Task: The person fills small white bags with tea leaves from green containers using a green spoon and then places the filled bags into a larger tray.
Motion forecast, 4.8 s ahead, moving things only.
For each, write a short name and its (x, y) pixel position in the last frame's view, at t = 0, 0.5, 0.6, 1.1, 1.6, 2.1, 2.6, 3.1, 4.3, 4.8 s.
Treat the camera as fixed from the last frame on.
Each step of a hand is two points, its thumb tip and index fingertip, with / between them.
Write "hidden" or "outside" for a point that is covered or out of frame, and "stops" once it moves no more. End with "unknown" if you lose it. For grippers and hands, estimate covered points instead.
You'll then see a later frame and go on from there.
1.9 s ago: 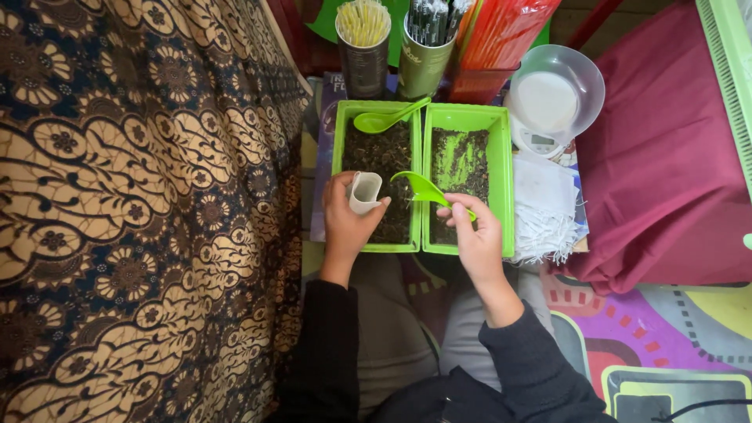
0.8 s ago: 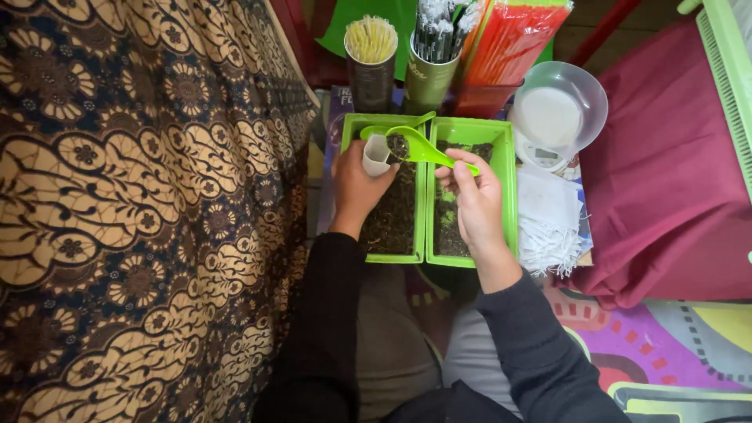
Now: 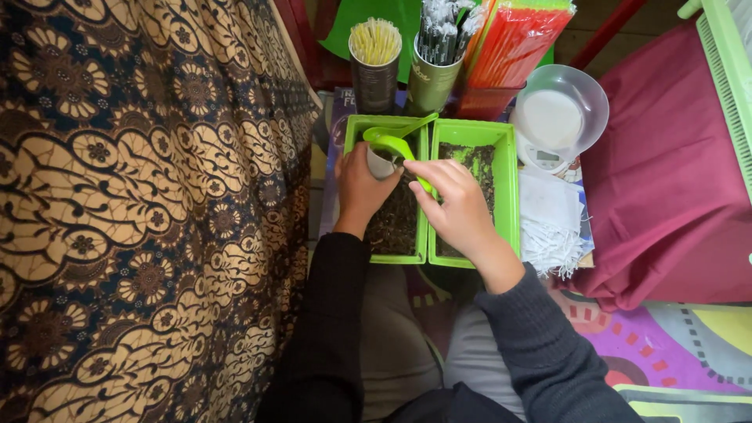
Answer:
small white tea bag: (381, 162) (366, 151) (350, 149) (356, 150) (358, 150) (368, 155) (367, 151) (388, 159) (435, 125) (430, 128)
green plastic spoon: (402, 150) (435, 149) (438, 157) (417, 195) (418, 202) (423, 155) (442, 156) (417, 210) (411, 216) (411, 216)
left hand: (400, 172)/(374, 148) (393, 160)/(363, 145) (379, 152)/(342, 138) (384, 154)/(348, 135) (384, 156)/(350, 137) (393, 164)/(365, 145) (385, 154)/(365, 141) (418, 173)/(377, 136) (440, 150)/(426, 122) (443, 154)/(422, 120)
right hand: (413, 184)/(404, 164) (457, 182)/(444, 161) (459, 185)/(448, 166) (422, 209)/(416, 197) (431, 207)/(422, 201) (447, 173)/(440, 155) (458, 186)/(454, 165) (439, 205)/(443, 188) (442, 139)/(446, 131) (447, 136)/(446, 136)

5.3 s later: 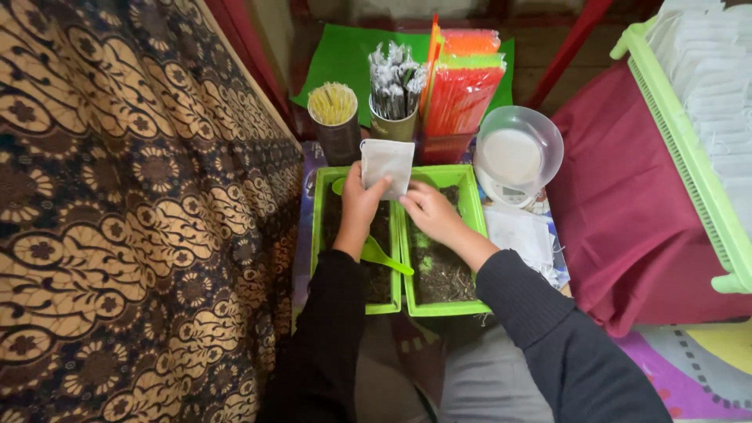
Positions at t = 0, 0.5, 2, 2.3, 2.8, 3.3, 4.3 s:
small white tea bag: (387, 167) (382, 164) (384, 163) (386, 163) (402, 158) (402, 165) (402, 172)
left hand: (391, 179)/(375, 164) (395, 176)/(372, 161) (400, 178)/(382, 165) (410, 186)/(391, 168) (391, 175)/(389, 170) (388, 176)/(389, 173) (395, 173)/(393, 173)
right hand: (400, 200)/(400, 203) (395, 190)/(395, 187) (409, 173)/(410, 171) (402, 179)/(405, 173) (399, 171)/(404, 167) (408, 166)/(409, 165) (410, 166)/(413, 166)

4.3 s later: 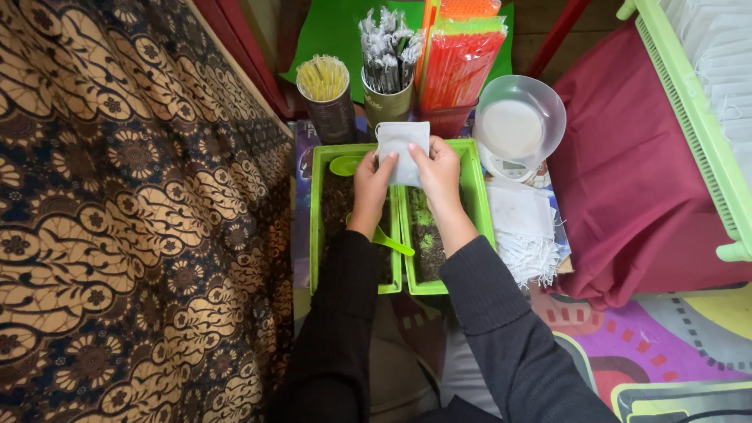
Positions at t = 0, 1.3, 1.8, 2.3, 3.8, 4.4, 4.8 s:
small white tea bag: (403, 150) (406, 153) (404, 141) (397, 147) (418, 148) stops
left hand: (396, 152)/(394, 152) (397, 153)/(395, 147) (413, 171)/(396, 146) (396, 152)/(404, 153) (410, 165)/(408, 156) stops
right hand: (411, 144)/(414, 144) (417, 144)/(420, 138) (423, 132)/(417, 129) (410, 137)/(421, 122) (402, 141)/(414, 137) stops

